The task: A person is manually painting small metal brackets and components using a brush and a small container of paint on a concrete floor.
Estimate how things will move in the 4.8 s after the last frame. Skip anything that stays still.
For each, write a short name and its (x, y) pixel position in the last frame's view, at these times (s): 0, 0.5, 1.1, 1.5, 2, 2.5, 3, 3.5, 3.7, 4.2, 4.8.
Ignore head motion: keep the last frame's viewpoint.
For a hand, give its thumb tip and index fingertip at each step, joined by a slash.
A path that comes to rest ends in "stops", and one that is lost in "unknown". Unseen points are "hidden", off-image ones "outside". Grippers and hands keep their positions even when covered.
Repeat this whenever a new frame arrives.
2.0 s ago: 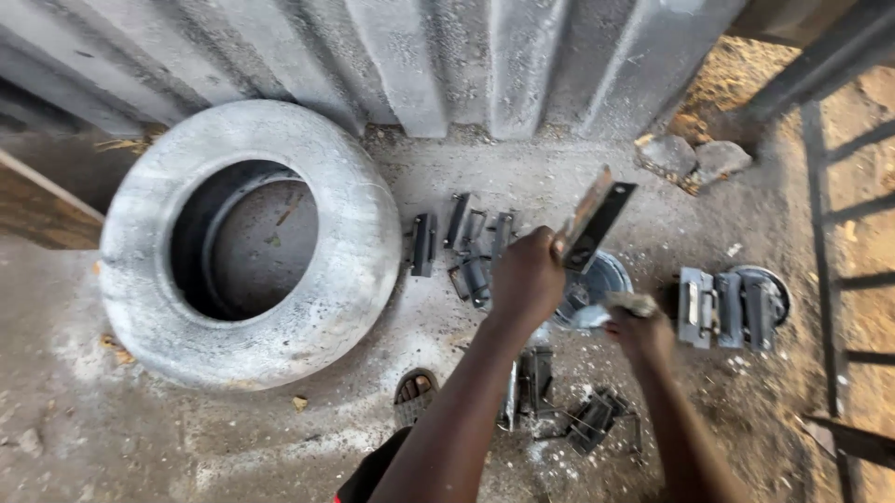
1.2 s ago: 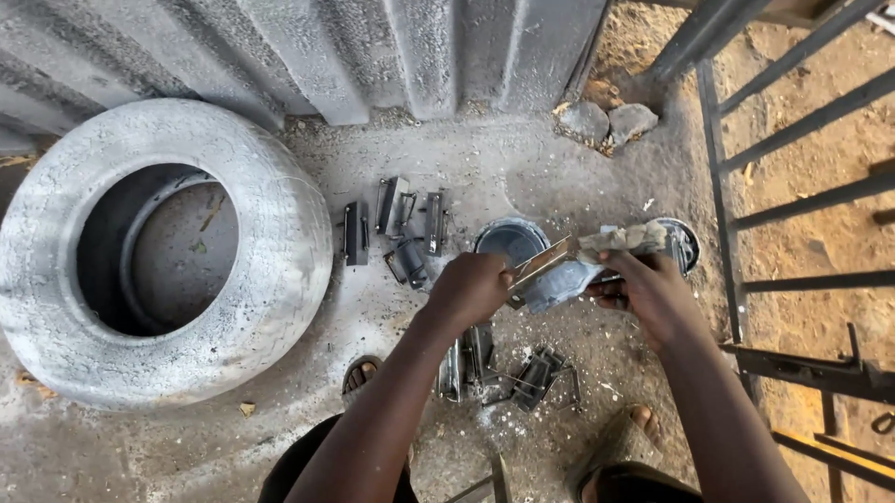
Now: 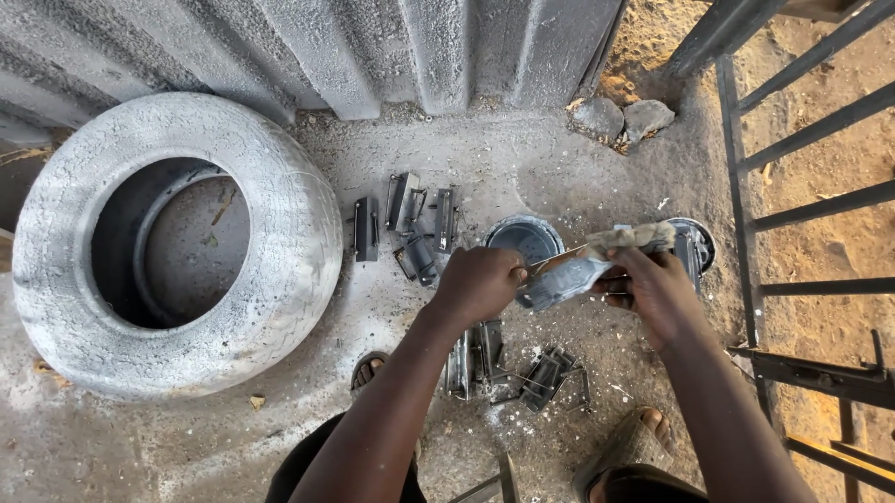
long metal angle bracket: (551, 272) (558, 262) (565, 256) (559, 255) (564, 239) (564, 236) (560, 216) stops
paintbrush with rag-wrapped handle: (600, 256) (624, 243) (671, 228) (635, 238) (697, 219) (699, 213) (604, 244) (642, 232) (609, 238) (630, 231) (611, 246)
left hand: (521, 270)/(516, 282) (522, 266)/(528, 270) (520, 254)/(515, 268) (520, 256)/(516, 269) (516, 243)/(515, 255) (504, 252)/(511, 254) (510, 229)/(507, 244) (518, 236)/(514, 250) stops
right hand: (606, 247)/(610, 254) (623, 235)/(628, 239) (678, 228)/(685, 222) (629, 255)/(649, 244) (690, 233)/(676, 239) (717, 205)/(713, 206) (609, 258)/(610, 233) (654, 233)/(657, 214) (621, 245)/(623, 232) (629, 240)/(633, 221) (603, 277)/(616, 253)

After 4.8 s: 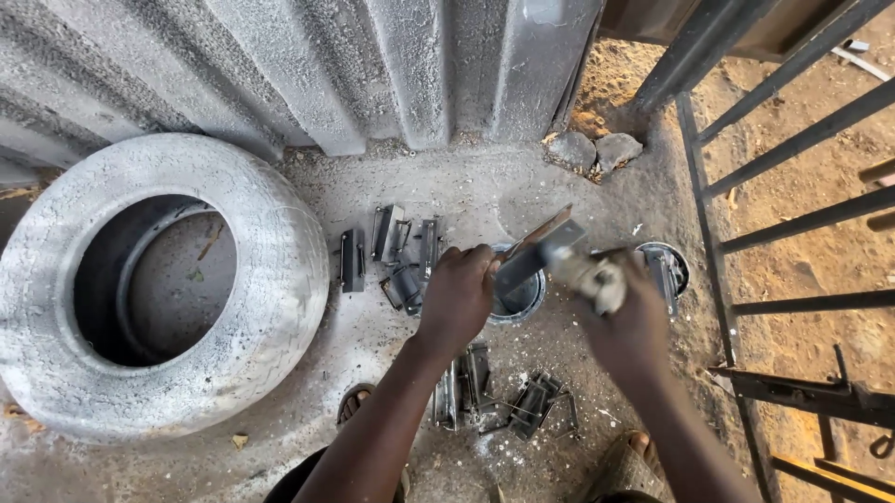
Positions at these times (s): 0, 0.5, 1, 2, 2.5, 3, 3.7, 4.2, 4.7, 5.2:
long metal angle bracket: (536, 250) (539, 270) (544, 257) (518, 246) (527, 248) (515, 242) (505, 242) (504, 246) (513, 248) (513, 244)
paintbrush with rag-wrapped handle: (582, 271) (601, 260) (568, 261) (574, 242) (608, 239) (645, 221) (616, 238) (642, 245) (630, 246) (641, 246)
left hand: (493, 264)/(487, 280) (498, 261)/(504, 271) (495, 254)/(497, 263) (476, 239)/(483, 253) (472, 237)/(484, 252) (461, 236)/(461, 253) (448, 228)/(455, 248) (446, 233)/(443, 255) (454, 232)/(464, 247) (451, 234)/(459, 242)
right hand: (576, 300)/(587, 278) (606, 280)/(615, 265) (559, 294)/(578, 268) (604, 275)/(614, 252) (614, 267)/(623, 242) (642, 238)/(657, 237) (623, 260)/(637, 235) (653, 271)/(650, 234) (641, 270)/(642, 243) (647, 269)/(650, 242)

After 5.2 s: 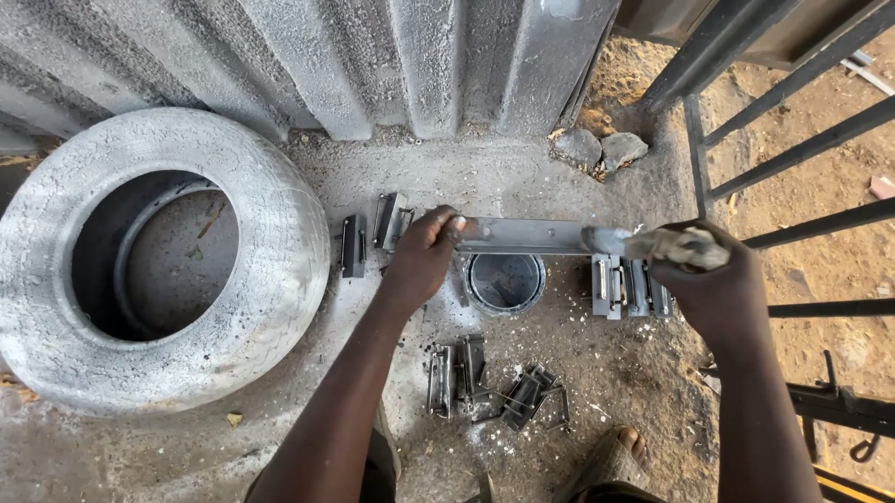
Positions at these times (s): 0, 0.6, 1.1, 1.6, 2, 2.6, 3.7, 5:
long metal angle bracket: (522, 236) (538, 259) (529, 252) (524, 243) (529, 249) (533, 249) (518, 237) (494, 243)
paintbrush with rag-wrapped handle: (649, 245) (598, 245) (609, 243) (668, 217) (660, 237) (687, 237) (596, 229) (586, 262)
left hand: (461, 223)/(468, 231) (490, 232)/(495, 261) (476, 228)/(492, 242) (474, 230)/(478, 244) (480, 239)/(473, 251) (488, 238)/(473, 259) (480, 246)/(478, 254) (471, 240)/(475, 260)
right hand: (653, 267)/(659, 241) (616, 266)/(618, 252) (612, 260)/(626, 245) (670, 226)/(681, 215) (652, 238)/(661, 234) (687, 231)/(691, 231) (603, 248)/(613, 227) (557, 282)/(576, 268)

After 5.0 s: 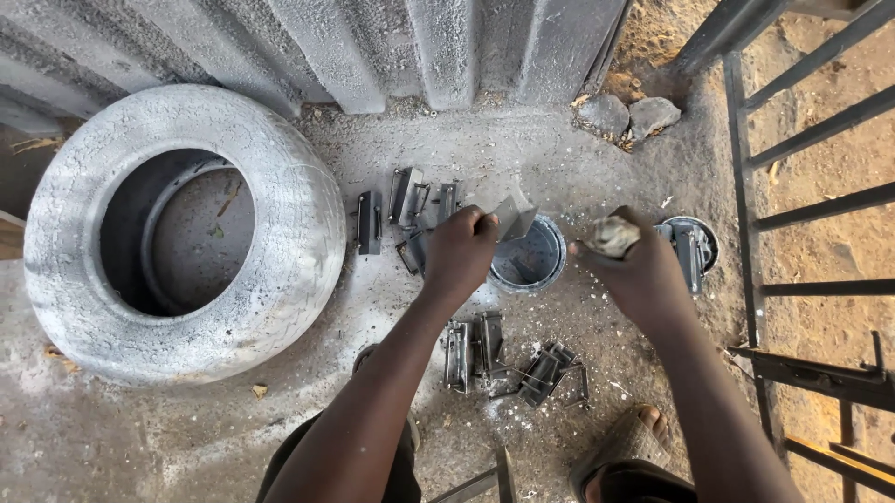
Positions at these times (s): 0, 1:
long metal angle bracket: (509, 218) (534, 253)
paintbrush with rag-wrapped handle: (607, 236) (553, 263)
left hand: (485, 215)/(490, 236) (539, 252)/(527, 251)
right hand: (575, 258)/(597, 243) (562, 248)/(559, 255)

